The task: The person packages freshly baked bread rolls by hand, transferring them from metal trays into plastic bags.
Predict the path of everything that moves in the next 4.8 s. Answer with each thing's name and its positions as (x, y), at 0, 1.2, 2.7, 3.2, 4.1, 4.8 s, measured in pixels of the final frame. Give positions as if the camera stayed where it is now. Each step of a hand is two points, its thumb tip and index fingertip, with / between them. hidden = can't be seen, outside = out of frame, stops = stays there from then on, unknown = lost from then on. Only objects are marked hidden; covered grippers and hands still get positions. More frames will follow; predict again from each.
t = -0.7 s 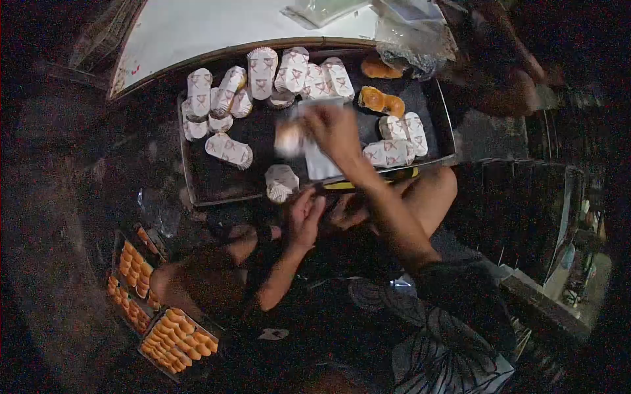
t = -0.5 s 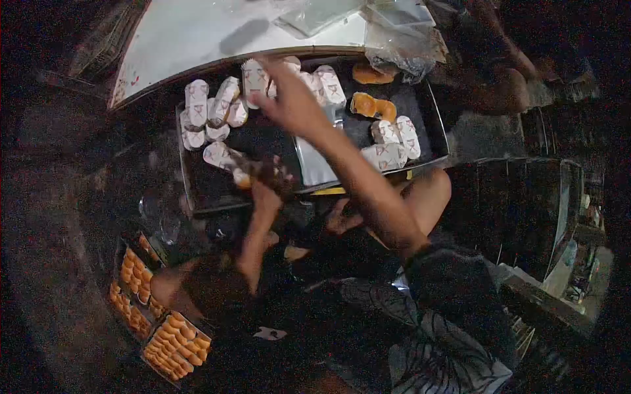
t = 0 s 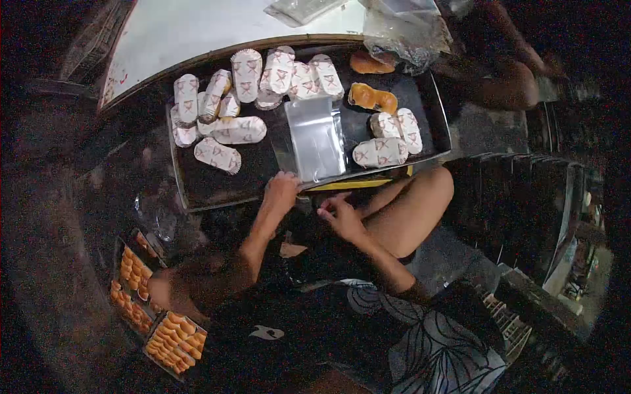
bread roll in printed paper liner: (238, 129) (242, 182) (251, 182) hidden hidden hidden
bread roll in printed paper liner: (218, 156) (218, 156) (218, 156) (218, 156) (218, 156) (213, 197)
clear plastic bag: (284, 153) (198, 187) (243, 169) hidden hidden hidden
clear plastic bag: hidden hidden hidden (304, 143) (242, 161) (170, 206)
left hand: (299, 188)/(296, 185) (176, 192)/(188, 169) (251, 193)/(260, 180) (323, 184)/(316, 170) (288, 194)/(283, 185) (168, 211)/(169, 193)
right hand: (321, 211)/(326, 200) (254, 183)/(246, 164) (277, 208)/(279, 171) (280, 62)/(287, 43) (285, 165)/(275, 164) (231, 193)/(227, 176)

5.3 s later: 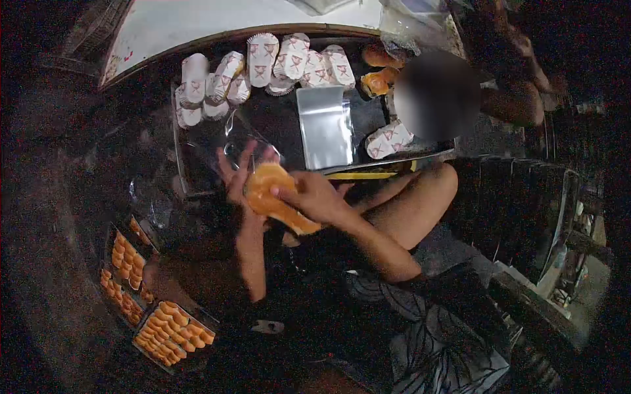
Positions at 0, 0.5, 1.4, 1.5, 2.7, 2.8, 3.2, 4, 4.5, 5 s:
bread roll in printed paper liner: (280, 198) (277, 194) outside stops
double bread roll in printed paper liner: (292, 56) (292, 56) (292, 56) (292, 56) (292, 142) (272, 156) (294, 186) (268, 171) outside outside
clear plastic bag: (242, 150) (246, 150) outside outside hidden hidden hidden hidden hidden hidden
clear plastic bag: hidden hidden (293, 139) (296, 143) (206, 159) (215, 150) (232, 141) (254, 149) outside outside
clear plastic bag: hidden hidden hidden hidden hidden hidden hidden hidden (326, 132) (305, 170)
left hand: (245, 171)/(222, 145) (254, 179)/(262, 153) (314, 178)/(315, 167) (306, 174)/(306, 165) (184, 156)/(192, 144) (198, 156)/(200, 140) (258, 165)/(232, 131) (245, 171)/(268, 145) (332, 179)/(326, 164) (308, 176)/(307, 173)
right hand: (274, 185)/(285, 180) (271, 195)/(289, 160) (283, 77)/(298, 52) (291, 134)/(297, 117) (316, 149)/(318, 130) (292, 167)/(296, 144) (300, 174)/(295, 170) (287, 188)/(302, 160) (322, 69)/(321, 60) (319, 184)/(325, 182)

